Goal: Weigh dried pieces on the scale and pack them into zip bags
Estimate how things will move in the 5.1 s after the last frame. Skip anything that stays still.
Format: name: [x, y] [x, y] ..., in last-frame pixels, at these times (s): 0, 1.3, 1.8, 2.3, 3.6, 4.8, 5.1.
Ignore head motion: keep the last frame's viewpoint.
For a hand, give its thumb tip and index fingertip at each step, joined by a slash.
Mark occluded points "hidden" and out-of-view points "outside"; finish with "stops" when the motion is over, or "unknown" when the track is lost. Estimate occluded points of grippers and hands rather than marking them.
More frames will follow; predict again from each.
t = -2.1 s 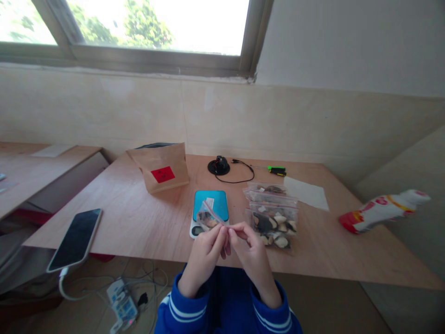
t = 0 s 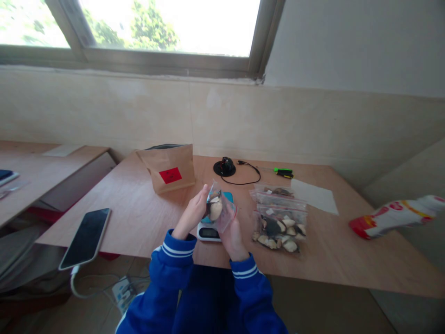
small clear zip bag: [219, 206] [210, 197] [153, 213] [154, 215] [133, 210] stops
handful of dried pieces: [215, 208] [222, 209] [228, 207] [215, 201] [219, 200] [188, 175] hidden
kraft paper pouch with red label: [169, 169] [169, 169] [169, 169] [169, 169] [170, 164] [183, 179] [184, 179]
left hand: [208, 187]/[214, 194] [201, 194]/[201, 184] [145, 212]/[145, 204] [164, 218]/[159, 206] [170, 158]/[167, 142] [185, 187]/[190, 188] [185, 184]/[189, 185]
right hand: [228, 201]/[221, 195] [231, 203]/[226, 198] [230, 196]/[229, 196] [213, 199]/[209, 196] [217, 200]/[213, 200] [176, 175]/[173, 178] [177, 174]/[173, 177]

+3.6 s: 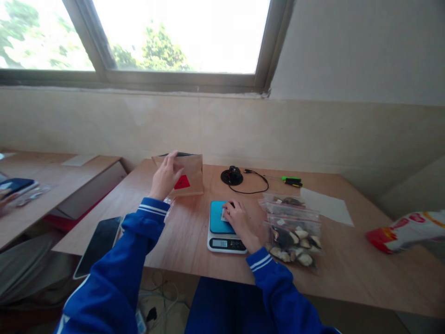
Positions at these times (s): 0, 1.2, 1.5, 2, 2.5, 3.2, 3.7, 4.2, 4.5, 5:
handful of dried pieces: [228, 210] [201, 185] hidden hidden hidden hidden hidden hidden hidden hidden
kraft paper pouch with red label: [182, 174] [195, 189] [196, 189] [200, 189] [200, 189] [199, 190] [198, 191] [201, 189] [203, 186] [199, 185]
left hand: [182, 169]/[179, 153] [197, 197]/[201, 198] [197, 194]/[201, 194] [199, 188]/[201, 186] [200, 187]/[201, 185] [200, 189]/[201, 187] [204, 193]/[197, 196] [192, 190]/[171, 178] [192, 188]/[182, 171] [182, 185]/[173, 169]
right hand: [226, 210]/[222, 209] [190, 185]/[187, 188] [191, 184]/[187, 187] [206, 170]/[189, 167] [207, 177]/[193, 165] [236, 222]/[232, 219] [200, 185]/[201, 177] [226, 185]/[223, 178] [220, 184]/[219, 171] [226, 181]/[229, 168]

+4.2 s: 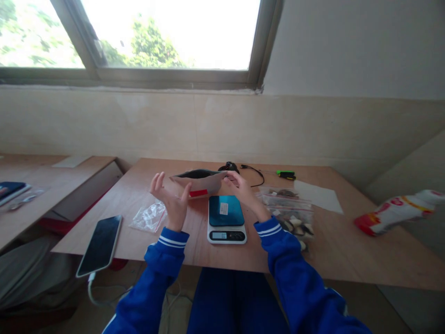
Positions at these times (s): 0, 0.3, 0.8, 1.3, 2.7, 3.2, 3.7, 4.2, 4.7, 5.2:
clear zip bag of dark and white slices: [292, 223] [292, 223] [292, 223] [287, 224] [285, 233] [266, 253] [244, 225] [240, 221] [234, 228] [260, 217]
left hand: [191, 185]/[170, 173] [191, 183]/[180, 167] [181, 180]/[171, 166] [182, 187]/[173, 177] [235, 224]/[240, 224] [250, 231]/[254, 242] [247, 231]/[253, 236] [246, 230]/[247, 240] [245, 233]/[242, 246] [227, 223]/[229, 221]
right hand: [224, 179]/[220, 173] [218, 178]/[217, 166] [224, 175]/[225, 163] [283, 220]/[284, 214] [295, 210]/[292, 204] [254, 232]/[246, 216] [250, 238]/[242, 220] [248, 239]/[238, 218] [247, 231]/[234, 223] [280, 207]/[269, 198]

